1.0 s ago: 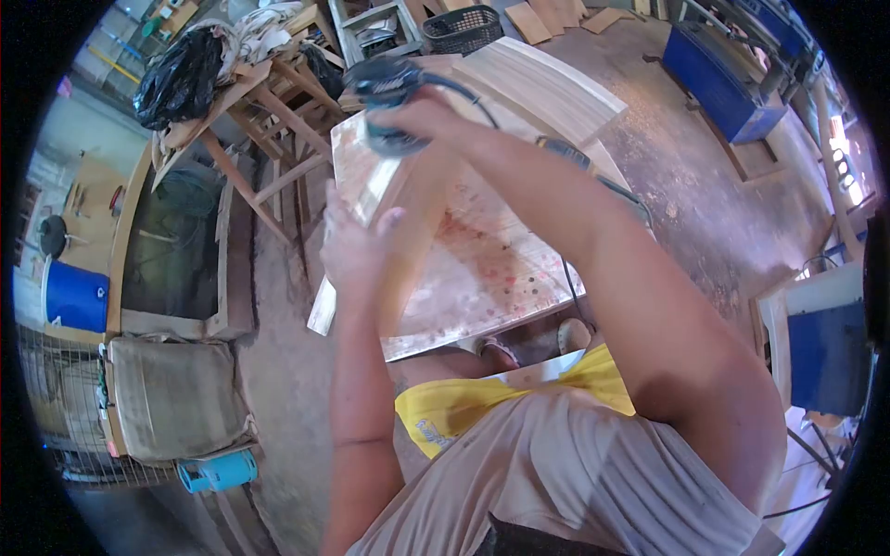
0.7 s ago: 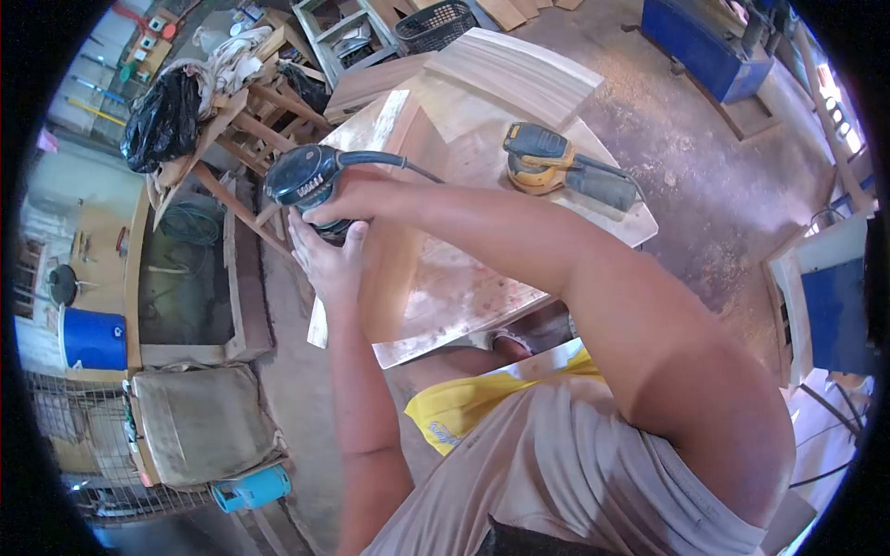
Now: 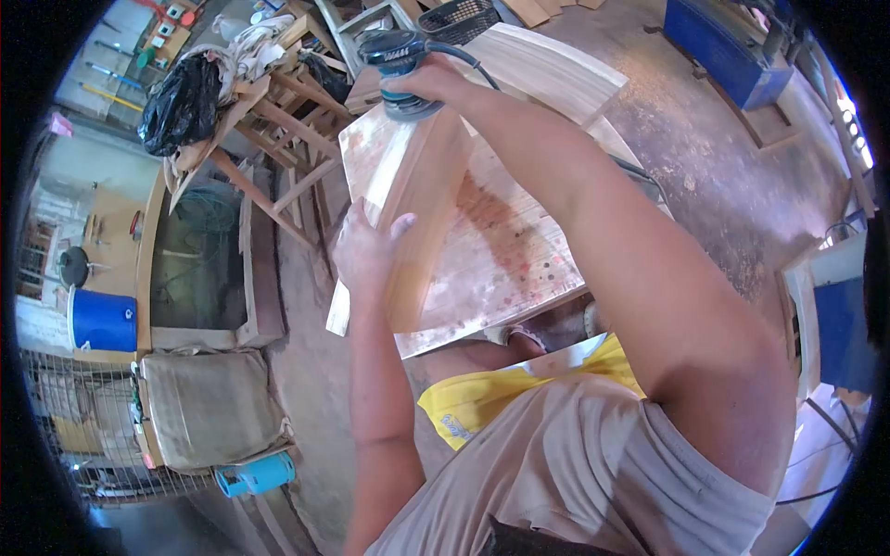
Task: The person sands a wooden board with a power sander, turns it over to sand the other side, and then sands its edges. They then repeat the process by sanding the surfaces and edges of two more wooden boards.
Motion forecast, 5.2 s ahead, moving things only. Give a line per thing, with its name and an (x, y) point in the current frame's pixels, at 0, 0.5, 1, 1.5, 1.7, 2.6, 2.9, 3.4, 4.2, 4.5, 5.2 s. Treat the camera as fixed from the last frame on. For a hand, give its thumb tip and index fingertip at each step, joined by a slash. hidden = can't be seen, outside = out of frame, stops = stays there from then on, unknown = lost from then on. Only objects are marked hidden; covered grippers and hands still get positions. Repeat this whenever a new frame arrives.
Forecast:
teal and black orbital sander: (400, 72) (399, 83) (343, 187) (327, 249) (306, 314) (507, 230) (501, 241) (503, 254) (500, 243) (498, 242) (480, 260)
curved pale wooden board: (410, 208) (409, 211) (408, 221) (393, 235) (398, 227) (398, 241) (404, 236) stops
left hand: (409, 218)/(356, 202) (412, 214)/(348, 199) (373, 276)/(330, 256) (366, 307)/(344, 299) (341, 316)/(331, 301) (351, 300)/(357, 297) (344, 299)/(321, 309) (493, 259)/(470, 244) (438, 260)/(412, 235) (395, 266)/(364, 259) (369, 307)/(381, 301)
right hand: (384, 90)/(392, 70) (382, 101)/(388, 85) (335, 219)/(329, 189) (319, 291)/(314, 251) (309, 348)/(303, 306) (492, 252)/(500, 212) (483, 267)/(490, 232) (495, 275)/(498, 250) (484, 266)/(492, 244) (481, 263)/(488, 242) (472, 293)/(483, 260)

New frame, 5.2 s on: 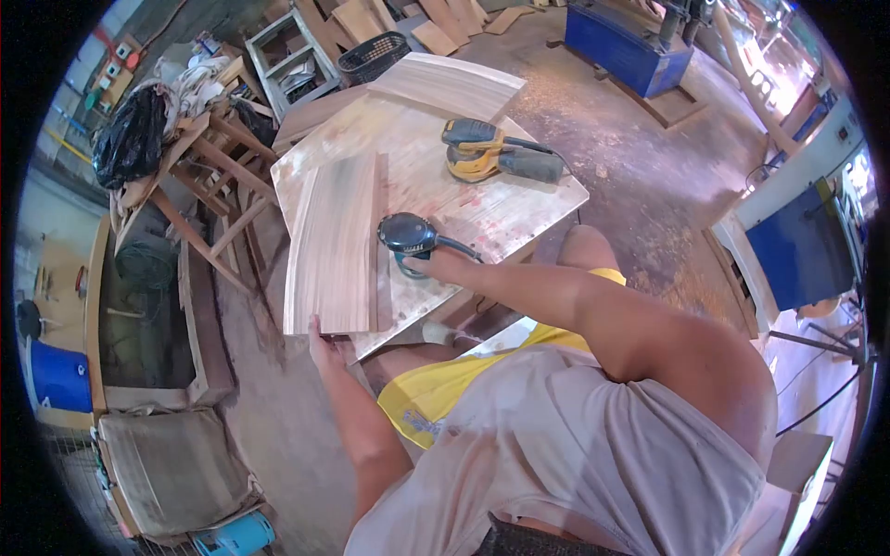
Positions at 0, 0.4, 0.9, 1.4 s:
curved pale wooden board: (335, 240) (324, 237) (316, 234) (295, 219)
left hand: (312, 316)/(323, 312) (287, 306)/(296, 291) (285, 298)/(286, 286) (240, 357)/(235, 322)
right hand: (406, 271)/(412, 244) (412, 293)/(410, 263) (463, 257)/(448, 245) (407, 104)/(418, 91)

